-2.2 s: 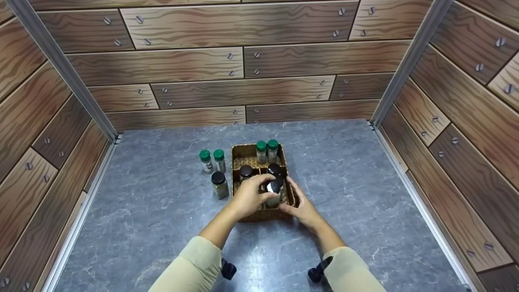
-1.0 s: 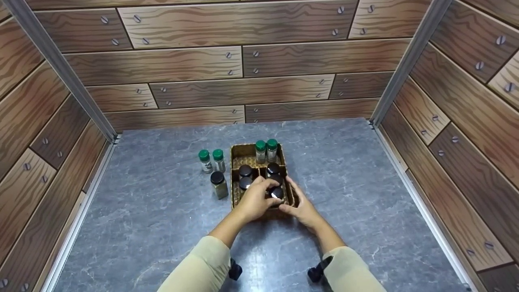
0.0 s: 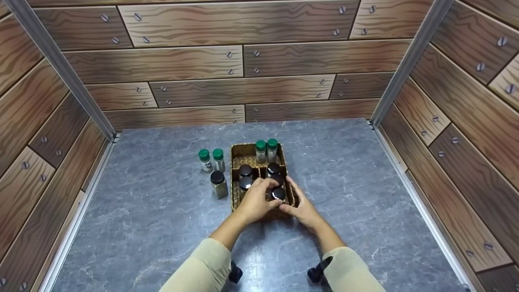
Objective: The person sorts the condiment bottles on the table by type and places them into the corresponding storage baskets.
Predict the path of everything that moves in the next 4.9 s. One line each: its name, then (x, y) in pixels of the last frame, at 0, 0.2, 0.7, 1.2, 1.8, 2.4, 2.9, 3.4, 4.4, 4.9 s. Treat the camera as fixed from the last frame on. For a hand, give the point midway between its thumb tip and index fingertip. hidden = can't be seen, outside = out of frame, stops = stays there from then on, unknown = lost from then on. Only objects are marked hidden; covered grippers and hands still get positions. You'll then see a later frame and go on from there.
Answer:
left hand: (287, 196) (286, 197) (280, 198) (265, 186) (237, 173) (231, 177) (230, 178) (230, 178) (231, 180) (227, 184)

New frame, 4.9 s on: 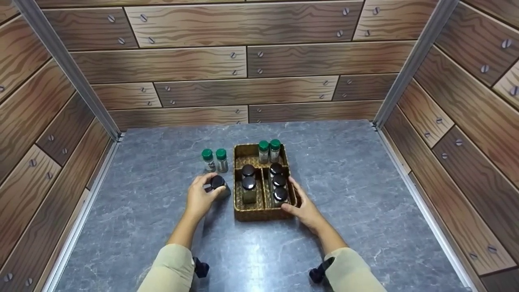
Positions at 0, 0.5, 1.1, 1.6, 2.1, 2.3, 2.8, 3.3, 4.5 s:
black-lidded spice jar: (220, 187) (218, 193) (223, 193) (234, 189) (245, 194) (247, 197) stops
left hand: (230, 184) (227, 187) (235, 187) (246, 185) (257, 191) (260, 195) stops

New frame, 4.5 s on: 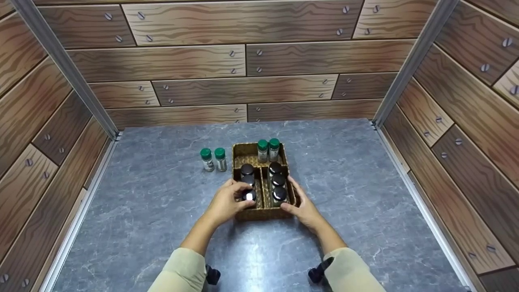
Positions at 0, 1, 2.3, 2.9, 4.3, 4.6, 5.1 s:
green-capped shaker bottle: (208, 160) (208, 160) (208, 160) (207, 159) (206, 164) (208, 164) (221, 155)
left hand: (261, 198) (254, 196) (218, 163) (219, 155) (215, 162) (217, 159) (230, 151)

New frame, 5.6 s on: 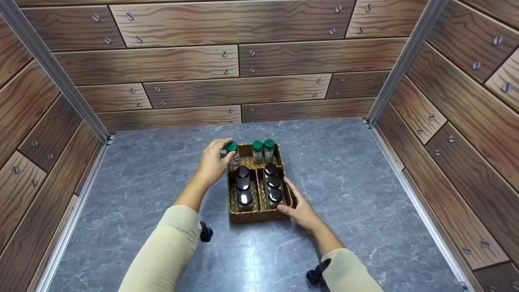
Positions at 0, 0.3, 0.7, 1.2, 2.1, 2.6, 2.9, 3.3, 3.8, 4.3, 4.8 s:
green-capped shaker bottle: (233, 153) (240, 154) (240, 154) (246, 154) stops
left hand: (242, 149) (249, 149) (248, 151) (254, 150) (255, 149) (253, 149) (253, 150) (253, 149) (243, 145) (230, 143) (222, 152)

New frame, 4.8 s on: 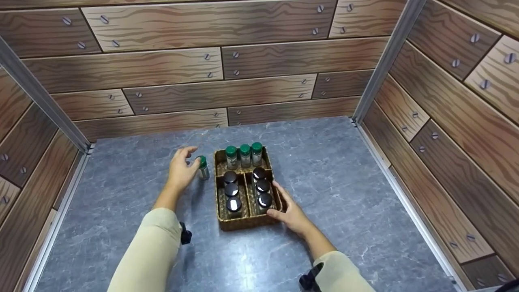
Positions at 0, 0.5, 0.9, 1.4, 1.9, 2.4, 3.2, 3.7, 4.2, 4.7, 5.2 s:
green-capped shaker bottle: (203, 168) (203, 167) (202, 167) (201, 167) (200, 168) (205, 156) (218, 153) (219, 157) stops
left hand: (209, 157) (210, 163) (211, 163) (211, 164) (210, 164) (216, 152) (230, 149) (230, 155) (230, 156) (230, 154) (227, 153)

